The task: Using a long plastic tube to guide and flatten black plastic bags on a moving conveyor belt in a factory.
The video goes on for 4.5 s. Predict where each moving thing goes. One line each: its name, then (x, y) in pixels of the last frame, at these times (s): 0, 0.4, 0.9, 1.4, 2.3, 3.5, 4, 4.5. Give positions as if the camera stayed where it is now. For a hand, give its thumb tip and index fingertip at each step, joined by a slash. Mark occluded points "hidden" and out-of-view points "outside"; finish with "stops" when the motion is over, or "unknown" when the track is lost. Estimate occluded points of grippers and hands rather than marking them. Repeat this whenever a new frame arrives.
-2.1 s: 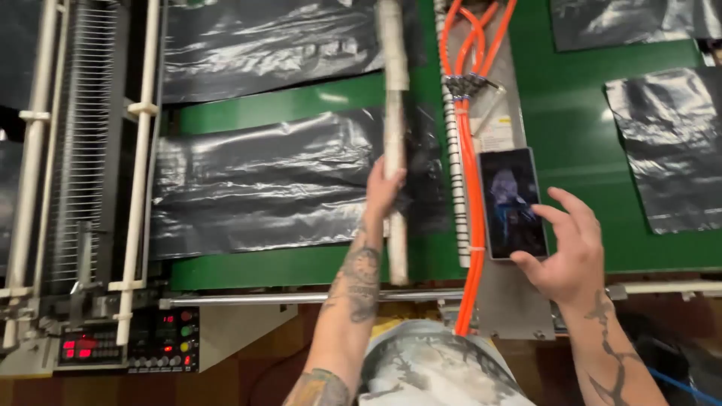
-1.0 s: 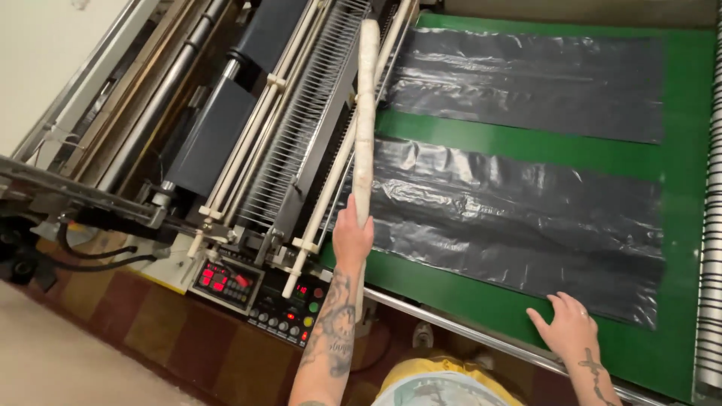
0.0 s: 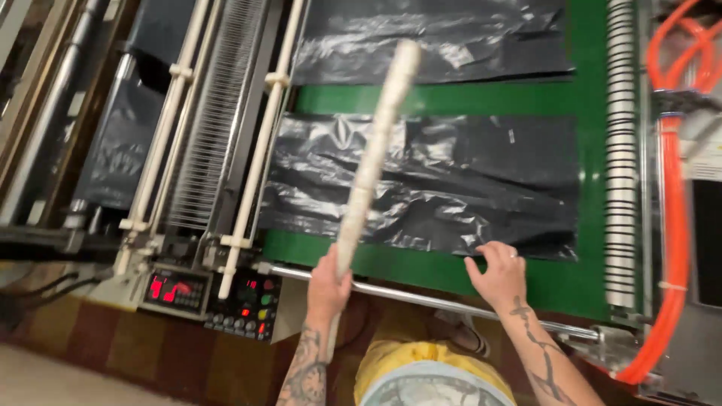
long white plastic tube: (363, 192) (307, 205) (349, 150) (491, 190) (284, 187) (319, 196) (274, 184) (476, 154)
left hand: (349, 271)/(336, 246) (326, 263)/(300, 244) (361, 171)/(341, 151) (492, 211)/(485, 179) (310, 236)/(282, 220) (329, 259)/(306, 238) (293, 222)/(266, 205) (474, 182)/(472, 162)
right hand: (468, 261)/(478, 251) (462, 272)/(476, 255) (462, 274)/(473, 253) (464, 273)/(473, 258) (461, 269)/(471, 252) (470, 264)/(474, 260) (465, 270)/(472, 254) (468, 271)/(473, 261)

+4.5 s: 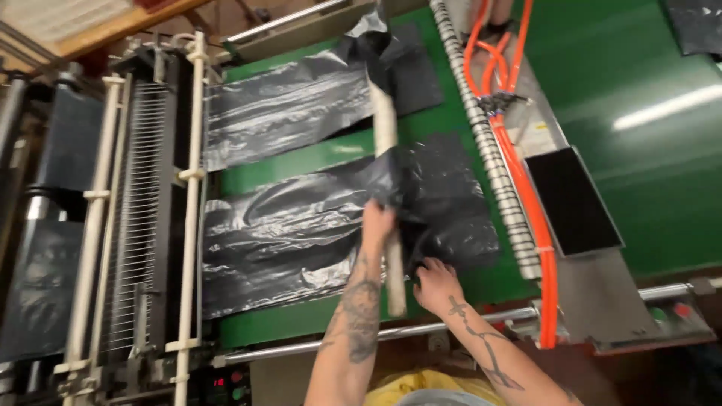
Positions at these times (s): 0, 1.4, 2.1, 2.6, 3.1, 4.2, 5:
long white plastic tube: (387, 180) hidden (366, 210) (296, 208) (231, 206) hidden (369, 178)

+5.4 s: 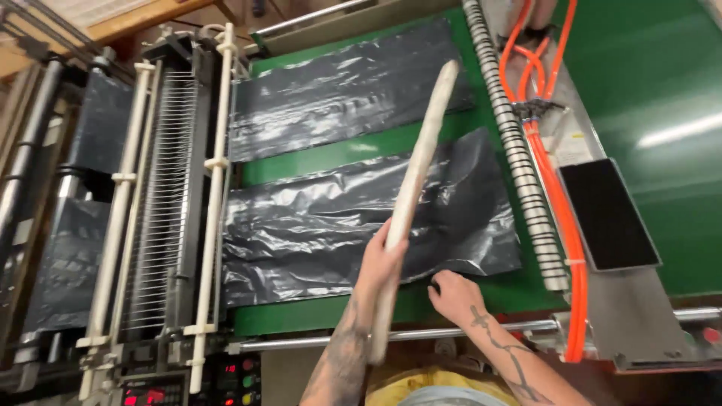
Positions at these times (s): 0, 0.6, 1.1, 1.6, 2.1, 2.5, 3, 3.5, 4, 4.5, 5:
long white plastic tube: (405, 209) (225, 293) (272, 203) (434, 167) (351, 213) (259, 268) (298, 200) (297, 199) (290, 271) (282, 270) (254, 235)
left hand: (408, 241)/(392, 216) (256, 320)/(228, 309) (287, 224)/(271, 210) (439, 208)/(422, 183) (348, 263)/(340, 238) (300, 312)/(276, 303) (310, 231)/(299, 220) (310, 252)/(315, 239) (298, 319)/(289, 303) (298, 318)/(288, 304) (269, 252)/(248, 234)
right hand: (430, 288)/(435, 283) (437, 290)/(443, 276) (439, 291)/(446, 266) (437, 335)/(462, 311) (438, 294)/(456, 262) (446, 290)/(455, 264) (452, 305)/(462, 307) (450, 304)/(459, 312) (443, 304)/(462, 321) (462, 292)/(478, 301) (445, 300)/(463, 310)

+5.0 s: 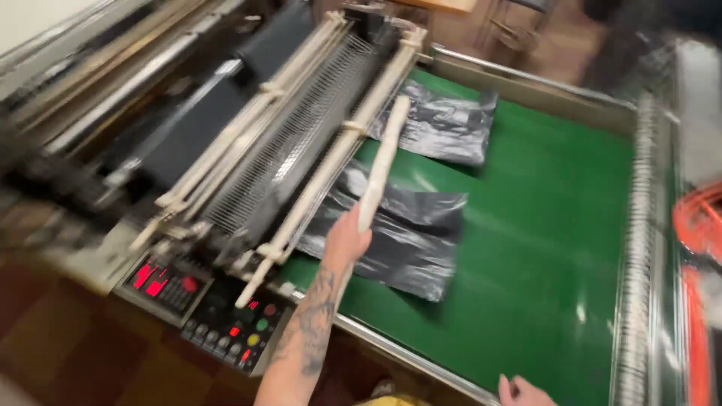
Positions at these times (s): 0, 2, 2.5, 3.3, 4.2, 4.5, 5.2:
long white plastic tube: (368, 212) (334, 216) (436, 211) (399, 276) (476, 240) (512, 288) (328, 220)
left hand: (373, 234)/(361, 207) (340, 257)/(319, 231) (442, 236)/(428, 209) (373, 321)/(373, 288) (478, 258)/(474, 243) (508, 300)/(514, 281) (327, 273)/(313, 249)
right hand: (497, 376)/(508, 396) (467, 369)/(488, 355) (474, 365)/(491, 355) (480, 375)/(492, 374) (480, 383)/outside (481, 385)/outside (477, 357)/(490, 347)

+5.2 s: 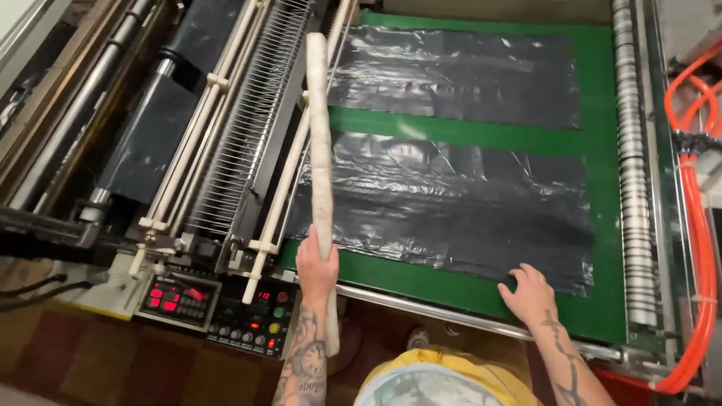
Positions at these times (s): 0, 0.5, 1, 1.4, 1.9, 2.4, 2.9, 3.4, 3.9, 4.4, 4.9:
long white plastic tube: (322, 194) (379, 160) (516, 197) (372, 208) (323, 179) (500, 201) (467, 216) (332, 199) (398, 145) (523, 221) (346, 212)
left hand: (335, 246)/(314, 226) (390, 187)/(372, 165) (513, 222)/(502, 194) (363, 277)/(351, 247) (339, 226)/(313, 209) (511, 207)/(500, 179) (447, 258)/(444, 226) (343, 263)/(320, 236) (407, 183)/(390, 157) (518, 247)/(509, 215) (349, 273)/(332, 246)
right hand: (500, 286)/(511, 274) (504, 286)/(509, 279) (505, 286)/(510, 280) (494, 287)/(513, 264) (489, 297)/(505, 275) (499, 297)/(510, 285) (516, 309)/(517, 315) (500, 300)/(515, 283) (508, 303)/(518, 307) (512, 305)/(521, 310) (508, 300)/(516, 308)

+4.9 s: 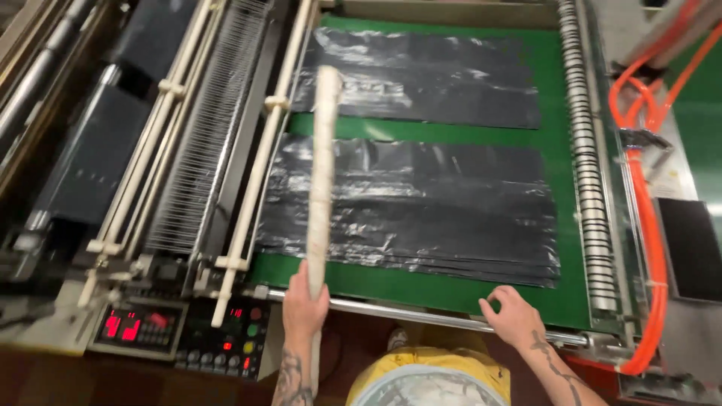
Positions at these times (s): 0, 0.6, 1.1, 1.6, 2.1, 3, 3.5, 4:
long white plastic tube: (318, 226) (322, 165) (486, 199) (354, 214) (301, 177) (484, 172) (402, 158) (328, 144)
left hand: (325, 288)/(306, 262) (337, 206)/(314, 182) (488, 223)/(475, 196) (347, 298)/(330, 273) (317, 216)/(291, 196) (471, 192)/(468, 196) unknown
right hand: (482, 302)/(490, 308) (485, 300)/(492, 309) (486, 297)/(494, 301) (478, 303)/(493, 275) (478, 309)/(485, 321) (477, 308)/(494, 335) (474, 311)/(486, 332) (473, 308)/(485, 327)

